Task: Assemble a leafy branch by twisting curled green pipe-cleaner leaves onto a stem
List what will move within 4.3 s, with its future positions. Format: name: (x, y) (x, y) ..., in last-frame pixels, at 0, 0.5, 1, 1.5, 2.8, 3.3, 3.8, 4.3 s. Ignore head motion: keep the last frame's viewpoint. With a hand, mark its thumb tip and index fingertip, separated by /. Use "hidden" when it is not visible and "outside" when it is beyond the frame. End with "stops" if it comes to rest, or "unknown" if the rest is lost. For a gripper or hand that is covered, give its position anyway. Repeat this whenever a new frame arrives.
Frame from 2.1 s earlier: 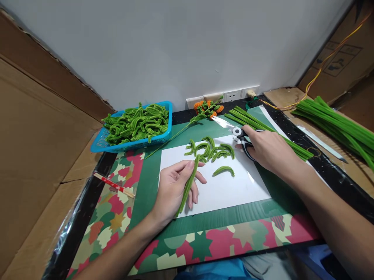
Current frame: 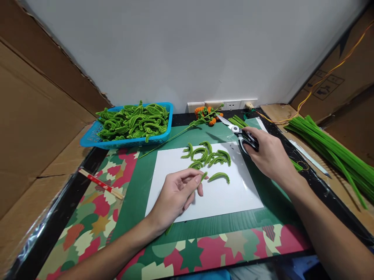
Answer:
black and white scissors: (236, 130) (230, 134) (226, 151) (224, 162) (220, 167) (220, 166) stops
green pipe cleaner piece: (187, 200) (186, 200) (181, 190) (173, 191) (175, 190) (180, 189) (180, 189) (176, 183)
green pipe cleaner piece: (188, 201) (186, 201) (182, 192) (173, 192) (176, 191) (180, 190) (180, 190) (177, 184)
left hand: (204, 175)/(207, 178) (201, 176)/(209, 180) (190, 167)/(193, 177) (179, 165)/(184, 172) (180, 165)/(179, 165) (185, 169)/(183, 169) (184, 170)/(182, 171) (181, 162)/(177, 164)
right hand: (246, 144)/(241, 131) (243, 148)/(236, 134) (237, 158)/(228, 146) (239, 162)/(225, 156) (237, 172)/(221, 163) unknown

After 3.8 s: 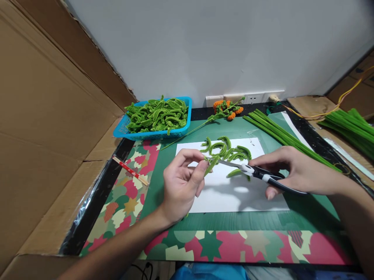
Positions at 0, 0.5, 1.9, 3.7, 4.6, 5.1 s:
black and white scissors: (239, 158) (239, 157) hidden hidden (253, 136) (255, 134)
green pipe cleaner piece: (202, 178) (197, 172) (201, 178) (205, 176) (194, 174) (204, 188)
green pipe cleaner piece: (202, 179) (197, 174) (202, 179) (205, 177) (194, 176) (205, 189)
left hand: (206, 160)/(203, 161) (202, 152)/(198, 154) (204, 160)/(200, 162) (207, 163)/(203, 165) (211, 149)/(207, 146) (229, 171)/(217, 146)

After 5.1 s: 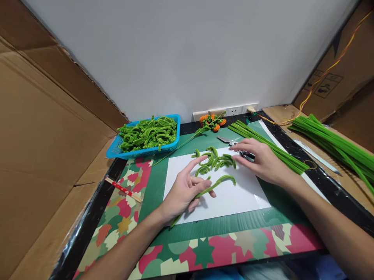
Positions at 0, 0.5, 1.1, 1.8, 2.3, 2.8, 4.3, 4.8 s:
green pipe cleaner piece: (195, 198) (206, 199) (204, 180) (206, 181) (208, 180) (209, 183) (211, 178) (211, 174)
green pipe cleaner piece: (196, 198) (211, 204) (205, 187) (209, 187) (207, 189) (210, 188) (208, 189) (209, 185)
left hand: (214, 179)/(205, 157) (221, 194)/(210, 161) (211, 175)/(210, 190) (214, 176)/(216, 190) (213, 176)/(218, 185) (215, 178)/(221, 182) (214, 179)/(220, 188) (211, 178)/(210, 193)
right hand: (234, 157)/(230, 153) (213, 188)/(214, 192) (240, 145)/(240, 149) (221, 170)/(212, 164) (233, 149)/(230, 145) (218, 176)/(216, 176) (221, 167)/(227, 171) (227, 164)/(229, 172)

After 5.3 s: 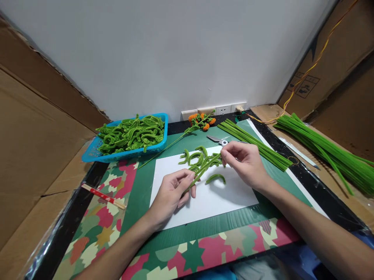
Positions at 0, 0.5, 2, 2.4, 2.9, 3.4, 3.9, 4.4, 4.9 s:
green pipe cleaner piece: (205, 166) (209, 164) (201, 183) (200, 181) (200, 183) (204, 190) (201, 182) (199, 184) (203, 185)
green pipe cleaner piece: (193, 181) (197, 186) (196, 198) stops
left hand: (196, 173)/(196, 185) (198, 176)/(199, 187) (197, 181)/(199, 185) (201, 182)/(198, 191) (202, 185)/(203, 189) (205, 194)/(210, 191) (202, 185)/(204, 184) (201, 181)/(202, 183) (204, 184)/(211, 190)
right hand: (221, 152)/(223, 160) (206, 168)/(207, 171) (207, 196)/(213, 193) (207, 190)/(209, 194) (203, 195)/(209, 199) (201, 200)/(210, 202) (204, 183)/(208, 185) (202, 184)/(204, 184) (206, 181)/(205, 177)

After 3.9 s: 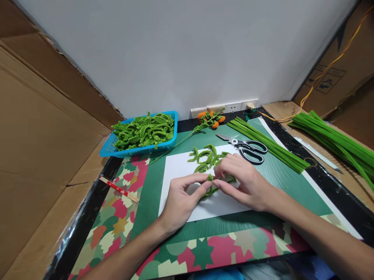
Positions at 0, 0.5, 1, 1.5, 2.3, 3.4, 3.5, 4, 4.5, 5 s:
green pipe cleaner piece: (210, 179) (209, 181) (212, 182) (208, 181) (203, 175) (209, 180) (209, 181) (207, 177) (206, 175) (208, 181)
left hand: (211, 183)/(214, 182) (211, 179)/(211, 180) (214, 181)/(220, 188) (216, 185)/(217, 199) (196, 164)/(199, 178) (206, 181)/(195, 202) (205, 182)/(195, 204) (203, 179)/(193, 199) (204, 175)/(202, 189) (209, 184)/(211, 200)
right hand: (215, 181)/(218, 182) (212, 182)/(214, 182) (217, 178)/(215, 175) (218, 180)/(215, 176) (220, 172)/(213, 164) (218, 178)/(214, 176) (218, 179)/(214, 177) (238, 148)/(235, 135) (234, 150)/(229, 145) (211, 181)/(207, 179)

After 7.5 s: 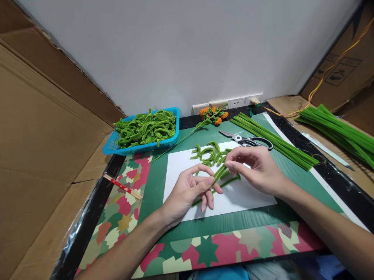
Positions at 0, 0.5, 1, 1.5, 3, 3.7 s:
green pipe cleaner piece: (218, 176) (219, 174) (217, 171) (217, 168) (209, 163) (203, 173)
left hand: (216, 178)/(213, 177) (218, 182)/(213, 188) (216, 180)/(214, 182) (215, 178)/(210, 181) (198, 161)/(206, 160) (210, 172)/(209, 174)
right hand: (223, 167)/(228, 170) (223, 166)/(228, 168) (225, 162)/(227, 168) (224, 161)/(226, 167) (222, 162)/(223, 167) (217, 173)/(215, 177)

